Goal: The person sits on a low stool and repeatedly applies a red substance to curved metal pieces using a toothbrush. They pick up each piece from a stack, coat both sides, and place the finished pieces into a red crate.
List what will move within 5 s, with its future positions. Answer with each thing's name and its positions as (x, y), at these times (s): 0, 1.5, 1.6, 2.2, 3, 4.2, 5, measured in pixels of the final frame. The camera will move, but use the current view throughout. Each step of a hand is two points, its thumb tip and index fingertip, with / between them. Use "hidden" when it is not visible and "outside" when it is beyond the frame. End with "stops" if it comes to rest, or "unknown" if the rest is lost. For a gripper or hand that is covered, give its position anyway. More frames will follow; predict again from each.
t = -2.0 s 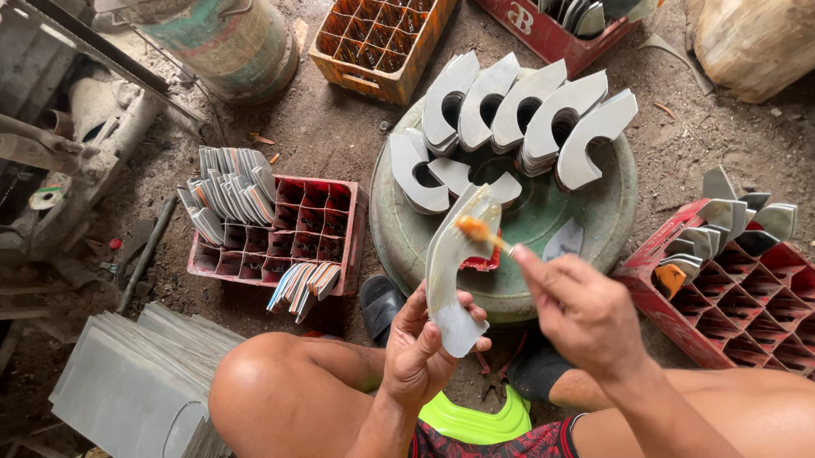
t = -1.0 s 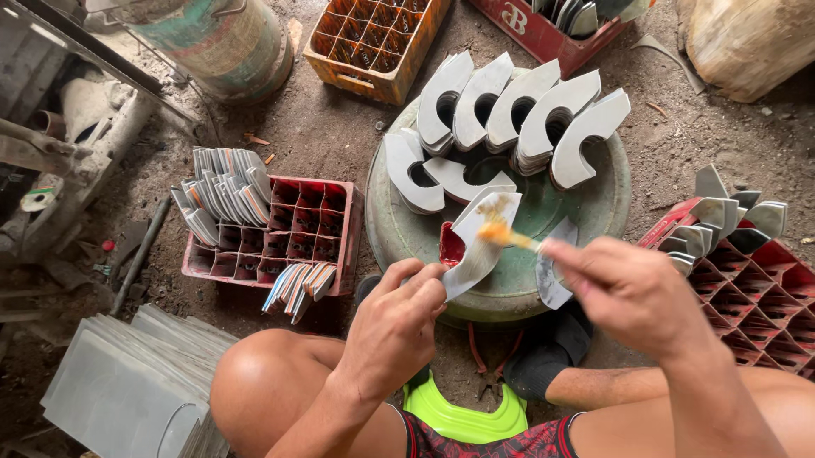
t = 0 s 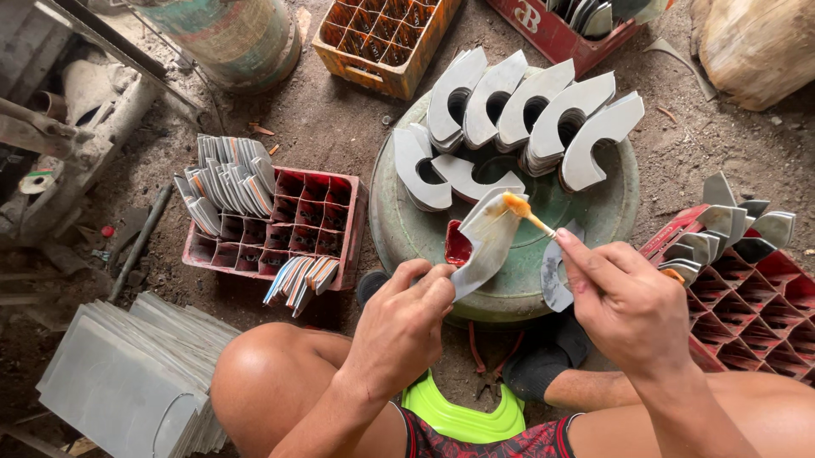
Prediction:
toothbrush with orange bristles: (556, 237) (538, 249) (563, 222) (570, 232) (530, 262) (587, 209) (556, 270)
light gray curved metal pieces held together: (486, 248) (490, 251) (488, 243) (490, 248) (465, 234) (495, 253) (505, 264)
left hand: (441, 306)/(443, 296) (448, 310)/(454, 274) (446, 307)/(451, 271) (446, 307)/(450, 265) (455, 300)/(431, 268) (458, 319)/(450, 281) (530, 350)/(504, 269)
right hand: (557, 268)/(548, 236) (560, 264)/(553, 232) (572, 249)/(569, 218) (582, 255)/(575, 225) (541, 296)/(521, 267) (591, 242)/(596, 205) (503, 312)/(535, 317)

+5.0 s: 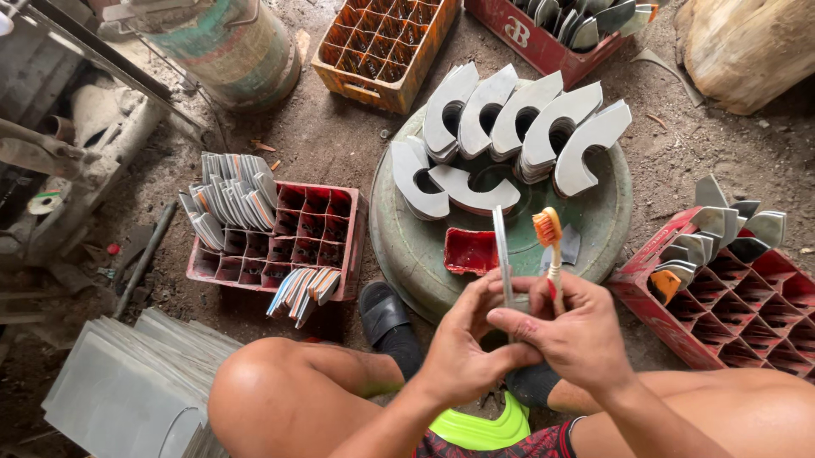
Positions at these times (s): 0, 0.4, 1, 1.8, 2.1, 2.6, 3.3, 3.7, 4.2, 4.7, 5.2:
toothbrush with orange bristles: (555, 270) (500, 255) (488, 270) (537, 259) (523, 247) (527, 265) (553, 245) (545, 263) (558, 274) (551, 279) (560, 256)
light gray curved metal pieces held together: (504, 265) (404, 279) (398, 261) (451, 303) (459, 311) (460, 312) (463, 302) (478, 277) (486, 283) (481, 284) (493, 291)
left hand: (531, 350)/(504, 269) (437, 303)/(422, 276) (426, 291)/(411, 261) (460, 335)/(469, 298) (470, 354)/(482, 314) (473, 356)/(481, 314) (492, 350)/(490, 306) (426, 301)/(451, 274) (432, 306)/(457, 278) (437, 314)/(455, 277) (433, 309)/(457, 287)
right hand: (504, 312)/(535, 317) (506, 260)/(508, 248) (503, 281)/(489, 266) (549, 285)/(536, 264) (528, 271)/(520, 247) (531, 286)/(523, 257) (555, 265)/(554, 239) (554, 289)/(543, 264) (577, 294)/(562, 269) (576, 295)/(561, 268) (575, 280)/(562, 255)

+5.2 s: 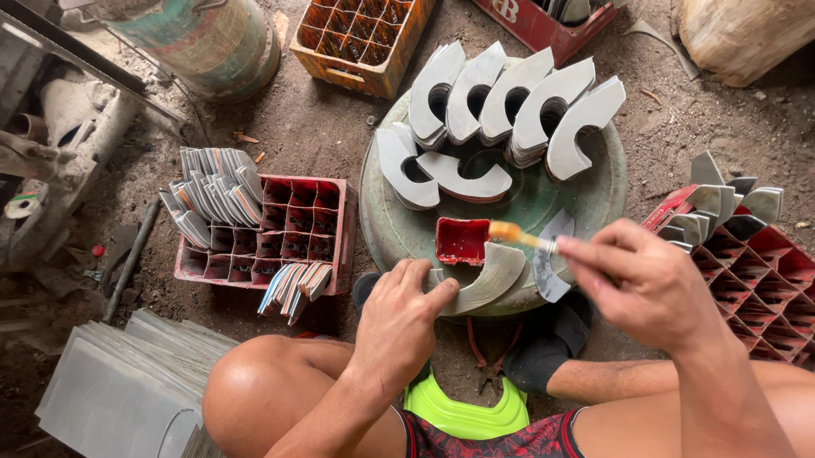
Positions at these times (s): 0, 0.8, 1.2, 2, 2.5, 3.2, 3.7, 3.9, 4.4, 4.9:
toothbrush with orange bristles: (553, 247) (563, 244) (539, 251) (546, 231) (527, 232) (562, 256) (610, 272) (706, 307) outside outside
light gray curved metal pieces held together: (486, 285) (459, 252) (447, 278) (447, 291) (360, 275) (508, 294) (550, 314) (622, 350) (782, 293) (760, 252)
left hand: (427, 306)/(450, 282) (464, 309)/(460, 274) (449, 304)/(466, 273) (449, 333)/(466, 296) (383, 342)/(397, 282) (507, 360)/(506, 308) (531, 379)/(546, 313) (577, 413)/(599, 324) (742, 306)/(762, 239) (760, 260)/(733, 216)
right hand: (569, 270)/(555, 246) (574, 257)/(572, 227) (548, 272)/(543, 244) (544, 259)/(542, 231) (534, 243)/(533, 229) (547, 267)/(525, 228) (590, 283)/(559, 251) (687, 316)/(641, 273) outside outside

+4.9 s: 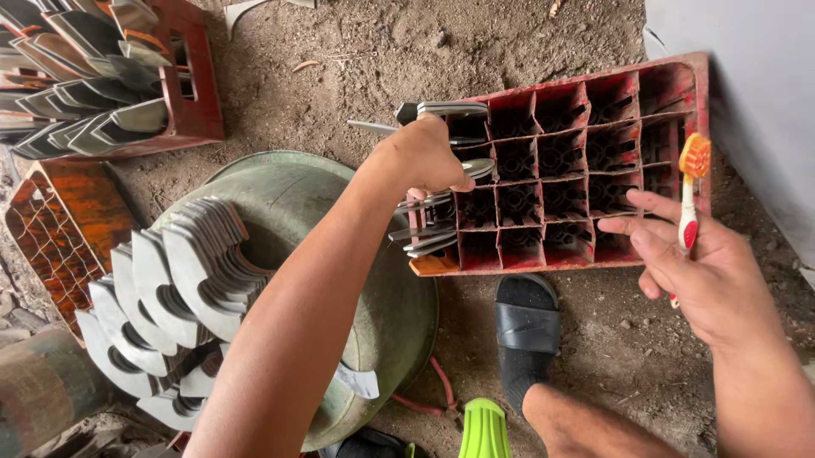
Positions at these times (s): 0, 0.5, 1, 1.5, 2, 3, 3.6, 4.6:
toothbrush with orange bristles: (688, 220) (644, 230) (618, 250) (610, 255) (613, 253) (547, 222) (287, 445) outside
light gray curved metal pieces held together: (471, 168) (475, 153) (476, 157) (480, 159) (483, 153) (426, 188) hidden hidden
dark gray curved metal piece: (357, 380) (357, 380) (357, 380) (357, 380) (357, 380) (334, 351) outside outside
left hand: (471, 186)/(425, 157) (476, 162)/(421, 124) (472, 162)/(427, 134) (476, 166)/(445, 150) (482, 168)/(451, 143) (350, 381)/(330, 392) outside outside
right hand: (645, 232)/(635, 198) (606, 241)/(596, 213) (582, 261)/(574, 235) (576, 266)/(568, 239) (579, 264)/(571, 239) (522, 261)/(511, 224) (297, 447)/(286, 437) outside/(311, 445)

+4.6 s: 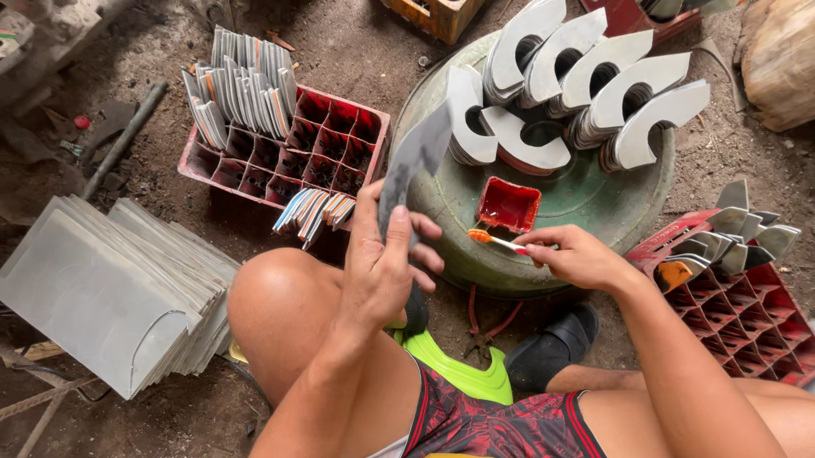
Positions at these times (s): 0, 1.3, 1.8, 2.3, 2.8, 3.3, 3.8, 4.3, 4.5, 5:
toothbrush with orange bristles: (516, 247) (626, 193) (642, 186) (656, 184) (619, 223) (601, 213) (579, 228) (558, 266) (587, 220) (602, 218)
dark gray curved metal piece: (405, 172) (505, 206) (500, 205) (503, 207) (500, 203) (508, 208) (508, 222) (506, 214) (502, 210) (490, 207)
left hand: (404, 213)/(404, 190) (517, 251)/(513, 225) (508, 250)/(505, 226) (512, 252)/(510, 231) (510, 249)/(508, 229) (515, 255)/(510, 234) (466, 266)/(500, 249) (455, 259)/(490, 247) (455, 260)/(488, 245) (465, 263)/(483, 249)
right hand: (533, 246)/(519, 239) (617, 215)/(629, 188) (635, 205)/(649, 178) (643, 201)/(660, 173) (624, 249)/(626, 221) (604, 242)/(606, 212) (590, 260)/(583, 232) (577, 281)/(568, 251) (592, 253)/(589, 224) (600, 237)/(608, 207)

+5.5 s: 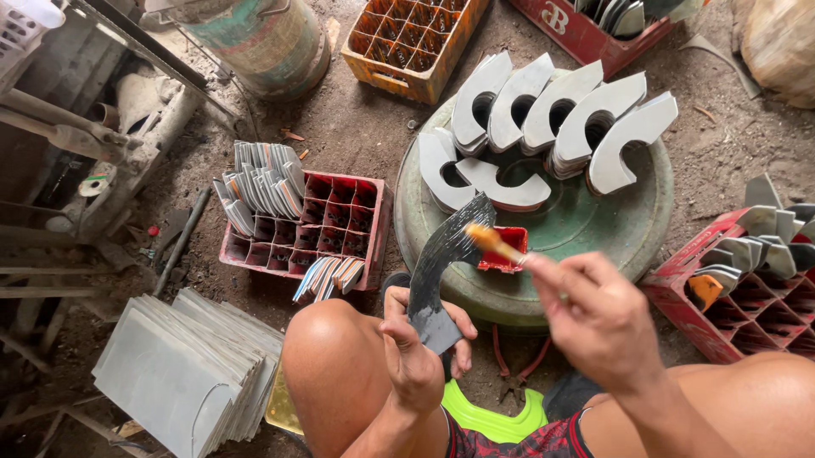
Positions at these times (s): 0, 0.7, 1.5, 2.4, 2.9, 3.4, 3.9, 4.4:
toothbrush with orange bristles: (526, 262) (615, 215) (591, 226) (580, 212) (524, 240) (540, 251) (563, 226) (514, 263)
dark gray curved metal piece: (436, 261) (475, 249) (502, 238) (506, 235) (497, 234) (495, 227) (486, 221) (478, 208)
left hand: (386, 326)/(425, 310) (433, 314)/(438, 294) (467, 286)/(452, 244) (467, 288)/(454, 245) (465, 284)/(453, 244) (463, 284)/(449, 246) (455, 284)/(438, 239) (446, 277)/(402, 211)
right hand: (540, 285)/(535, 258) (614, 237)/(620, 205) (605, 255)/(595, 224) (591, 243)/(587, 210) (554, 269)/(536, 234) (555, 273)/(542, 243) (575, 255)/(564, 226) (541, 284)/(522, 253)

